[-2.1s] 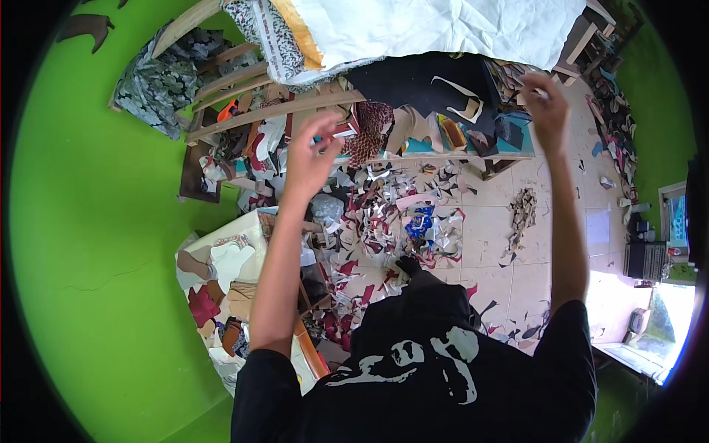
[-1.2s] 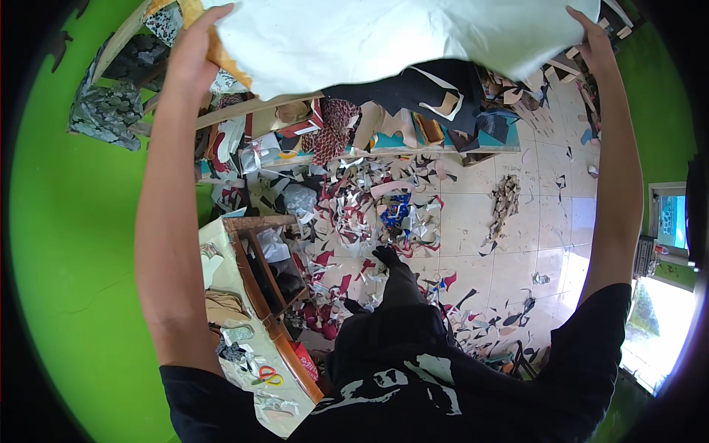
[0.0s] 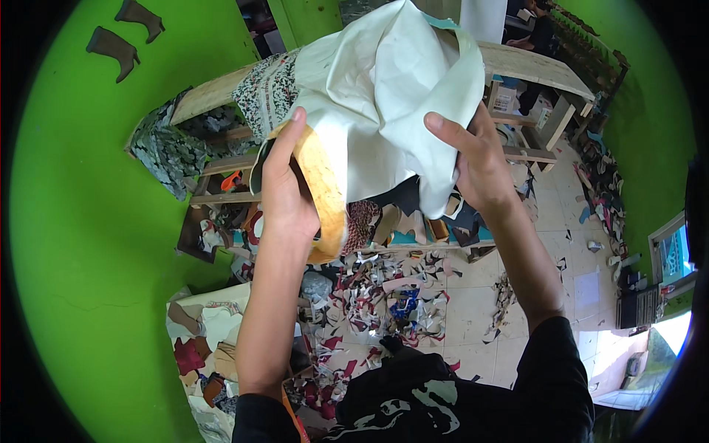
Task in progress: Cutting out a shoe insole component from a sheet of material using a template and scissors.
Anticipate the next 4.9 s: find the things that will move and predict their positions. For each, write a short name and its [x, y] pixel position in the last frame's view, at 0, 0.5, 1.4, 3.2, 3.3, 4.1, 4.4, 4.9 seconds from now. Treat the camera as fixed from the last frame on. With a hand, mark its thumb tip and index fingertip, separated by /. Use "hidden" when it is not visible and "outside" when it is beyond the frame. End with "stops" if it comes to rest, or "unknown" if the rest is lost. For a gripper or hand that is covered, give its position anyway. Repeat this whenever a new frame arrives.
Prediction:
large white sheet with teal backing: [377, 105] [356, 39] outside outside outside outside outside outside
left hand: [299, 116]/[319, 115] [361, 38]/[369, 37] unknown
right hand: [427, 121]/[433, 93] [390, 96]/[409, 10] unknown

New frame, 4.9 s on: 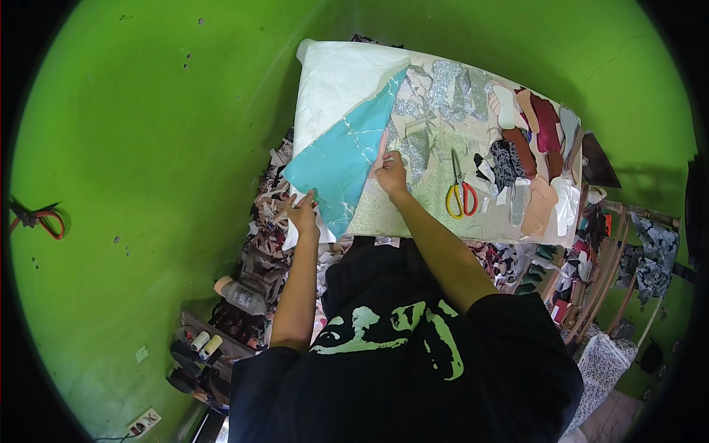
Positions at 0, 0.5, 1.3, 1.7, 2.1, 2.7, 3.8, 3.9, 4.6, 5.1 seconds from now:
large white sheet with teal backing: [338, 127] [342, 125] [359, 145] [358, 147] [365, 143] [365, 143] [372, 146] [367, 148] stops
pink insole template: [382, 145] [439, 173] [422, 188] [411, 196] stops
scissors with red and yellow handles: [460, 187] [460, 187] [460, 187] [460, 187] [460, 187] [460, 187] [460, 187] [460, 187] [475, 187] [476, 192]
left hand: [313, 190]/[297, 192] [355, 185]/[353, 185] [405, 231]/[403, 230] [399, 228]/[394, 224] [411, 220]/[413, 184] [413, 222]/[412, 185] [413, 215]/[419, 229] [413, 215]/[416, 220] [415, 214]/[408, 213] [418, 219]/[412, 216]
right hand: [380, 171]/[385, 157] [438, 191]/[438, 189] [428, 205]/[427, 203] [418, 218]/[423, 212] [429, 215]/[433, 198] [426, 220]/[431, 208] [423, 215]/[424, 209] [422, 217]/[423, 212] [479, 198]/[481, 183] [469, 197]/[471, 189]

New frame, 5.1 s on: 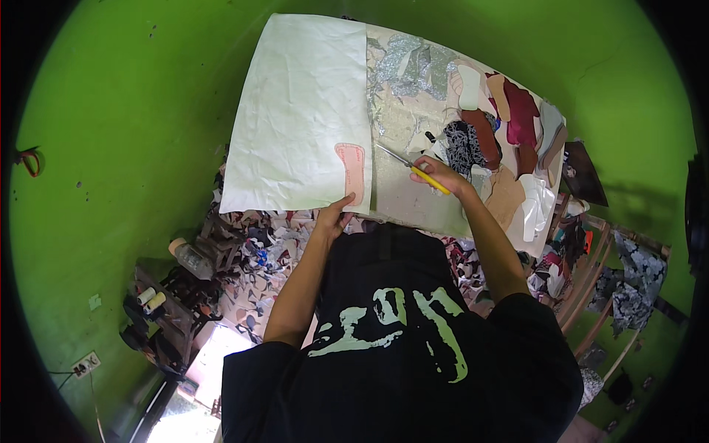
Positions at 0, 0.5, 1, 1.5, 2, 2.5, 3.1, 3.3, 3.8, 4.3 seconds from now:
scissors with red and yellow handles: [413, 169] [391, 145] [395, 143] [385, 144] [383, 141] [382, 142] [372, 142] [369, 143] [386, 143] [397, 205]
left hand: [353, 196]/[350, 193] [352, 198]/[353, 197] [353, 198]/[354, 198] [351, 199]/[353, 198] [352, 199]/[353, 199] [351, 199]/[352, 197] [352, 201]/[353, 199] [352, 201]/[353, 199] [355, 195]/[354, 196] [332, 200]/[335, 202]
right hand: [410, 178]/[417, 170] [396, 145]/[397, 156] [397, 150]/[403, 152] [389, 142]/[392, 156] [385, 140]/[391, 150] [384, 140]/[390, 150] [372, 142]/[385, 150] [366, 141]/[378, 151] [388, 149]/[395, 159] [391, 210]/[389, 212]

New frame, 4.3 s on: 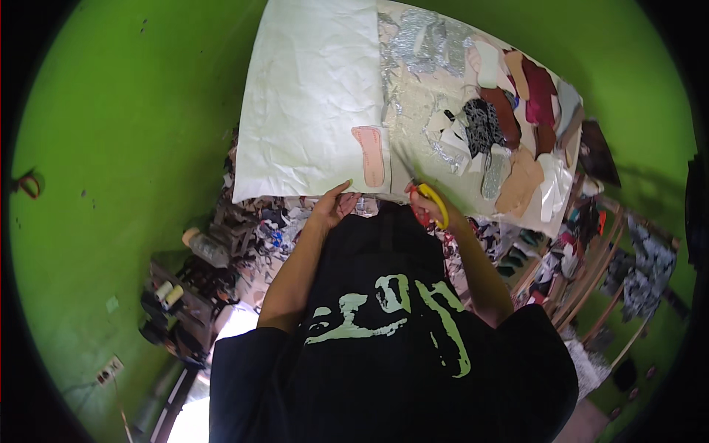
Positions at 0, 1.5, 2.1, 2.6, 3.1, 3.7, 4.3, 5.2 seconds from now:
large white sheet with teal backing: [312, 97] [306, 112] [305, 111] [303, 111] [304, 114] stops
scissors with red and yellow handles: [419, 188] [358, 216] [356, 210] [353, 201] [354, 201] [351, 195] [347, 193] [349, 169]
left hand: [348, 183]/[351, 184] [356, 190]/[354, 189] [351, 181]/[349, 184] [350, 180]/[348, 183] [346, 169]/[346, 172] stops
right hand: [412, 192]/[408, 194] [351, 215]/[364, 222] [348, 209]/[361, 213] [349, 200]/[358, 202] [347, 198]/[355, 204] [348, 190]/[352, 203] [351, 183]/[351, 199] [347, 164]/[359, 174]

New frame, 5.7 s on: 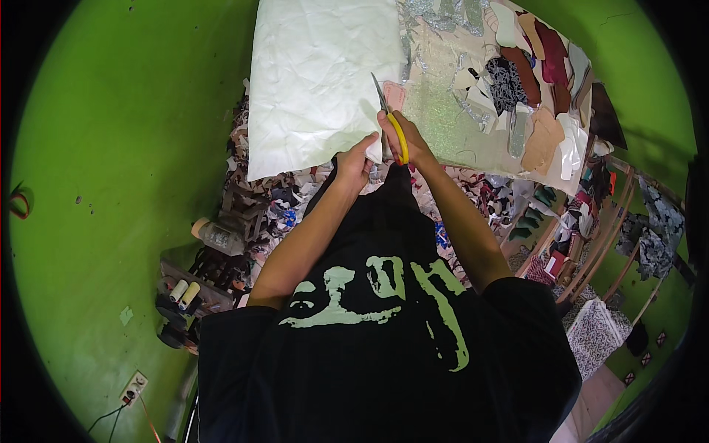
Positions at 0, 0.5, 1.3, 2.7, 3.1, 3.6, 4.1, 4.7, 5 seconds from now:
large white sheet with teal backing: [321, 80] outside stops
pink insole template: [393, 97] [400, 111] [443, 124] [531, 68] [538, 60] [564, 51] [537, 53] [537, 38] [530, 23]
scissors with red and yellow handles: [390, 116] [428, 134] [507, 126] [584, 137] [584, 137] [584, 137] [584, 137] [584, 137] [531, 120]
small white cut piece of material: hidden [387, 107] [395, 106] [446, 70] [465, 63] [478, 61] [450, 54] [448, 40] [437, 30]
left hand: [374, 134]/[369, 135] [403, 133]/[379, 108] [409, 117]/[391, 105] [415, 19]/[453, 40] [387, 9]/[445, 21] [444, 32]/[466, 49] [452, 36]/[457, 34] [464, 48]/[451, 28] [452, 32]/[428, 7]
right hand: [377, 114]/[387, 124] [408, 135]/[429, 133] [455, 135]/[466, 111] [465, 84]/[473, 70] [482, 80]/[480, 71] [496, 70]/[495, 53] [475, 79]/[476, 62] [471, 107]/[476, 97] [459, 135]/[469, 114]

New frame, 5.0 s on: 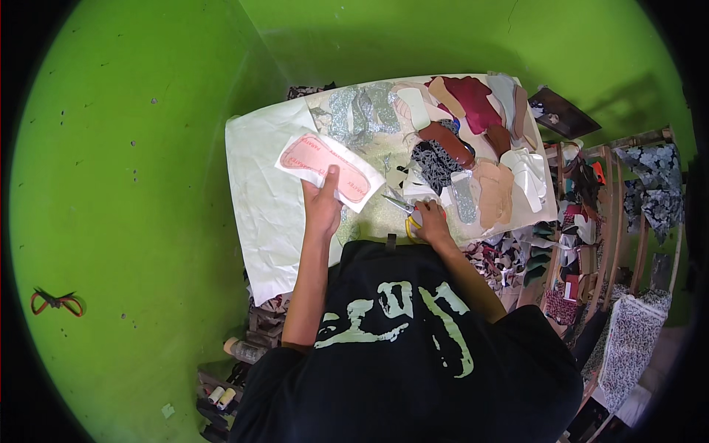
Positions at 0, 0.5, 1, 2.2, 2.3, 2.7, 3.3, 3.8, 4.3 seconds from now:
pink insole template: [326, 169] [296, 172] [294, 172] [295, 175] [294, 175] [304, 174] [301, 162] [298, 159] [306, 160]
scissors with red and yellow handles: [410, 213] [404, 212] [365, 219] [359, 229] [362, 233] [373, 226] [373, 217] [373, 231] [368, 234]
small white cut piece of material: [329, 171] [301, 175] [297, 169] [298, 172] [299, 172] [309, 173] [307, 162] [305, 159] [311, 159]
left hand: [336, 169]/[320, 152] [324, 181]/[293, 157] [330, 165]/[277, 158] [335, 167]/[281, 159] [336, 167]/[285, 156] [348, 174]/[296, 157] [347, 173]/[309, 151] [351, 178]/[323, 152] [356, 185]/[329, 153]
right hand: [415, 226]/[418, 204] [411, 227]/[417, 208] [372, 266]/[368, 207] [371, 248]/[376, 226] [371, 247]/[379, 224] [396, 241]/[371, 220] [388, 239]/[384, 220] [386, 252]/[395, 237] [389, 260]/[397, 231]

